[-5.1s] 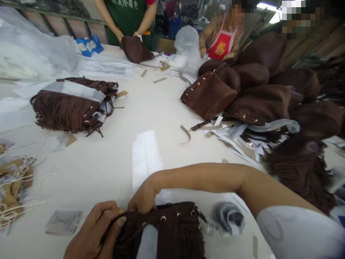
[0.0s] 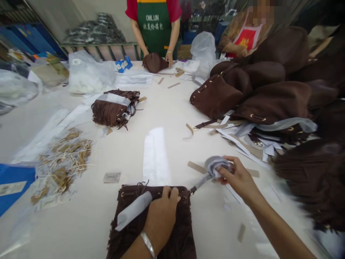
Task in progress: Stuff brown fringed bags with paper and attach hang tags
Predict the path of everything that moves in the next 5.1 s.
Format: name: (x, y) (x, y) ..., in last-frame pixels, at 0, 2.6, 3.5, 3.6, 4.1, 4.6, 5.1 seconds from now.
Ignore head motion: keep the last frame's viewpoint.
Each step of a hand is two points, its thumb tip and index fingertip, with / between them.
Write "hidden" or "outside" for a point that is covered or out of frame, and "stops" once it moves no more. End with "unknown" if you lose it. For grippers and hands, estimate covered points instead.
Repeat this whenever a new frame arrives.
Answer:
brown fringed bag: (152, 227) (154, 202) (154, 246) (156, 239) (150, 245) (151, 242) (147, 251)
right hand: (215, 166)/(218, 160) (168, 192)/(159, 194) (178, 195)/(178, 189) (178, 190)/(176, 183) outside/(157, 246) (183, 242)/(163, 233) (161, 228)/(157, 213)

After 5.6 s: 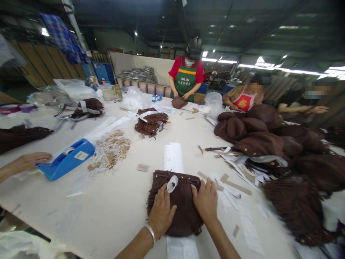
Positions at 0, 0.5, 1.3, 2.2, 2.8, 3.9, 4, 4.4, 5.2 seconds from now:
brown fringed bag: (176, 203) (174, 202) (177, 200) (177, 201) (177, 201) (178, 196) (178, 195) (176, 197) (176, 199)
left hand: (172, 204)/(172, 189) (170, 202)/(171, 180) (175, 192)/(179, 179) (181, 198)/(181, 179) (181, 196)/(180, 178) (181, 196)/(182, 179) (181, 197)/(181, 179) (180, 197)/(180, 179) (181, 197)/(179, 178)
right hand: (195, 186)/(200, 177) (182, 185)/(175, 176) (187, 180)/(184, 173) (195, 194)/(189, 186) (196, 180)/(195, 182) (201, 180)/(198, 177) (201, 181)/(197, 177) (200, 183)/(198, 177) (201, 183)/(197, 180)

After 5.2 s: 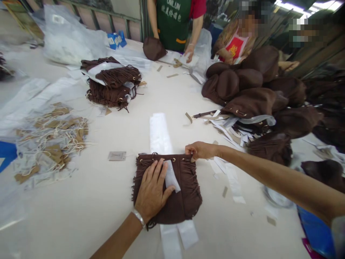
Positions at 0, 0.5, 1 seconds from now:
left hand: (173, 185)/(167, 164) (171, 187)/(170, 169) (170, 192)/(171, 172)
right hand: (193, 161)/(189, 158) (184, 229)/(177, 197) (180, 191)/(171, 180)

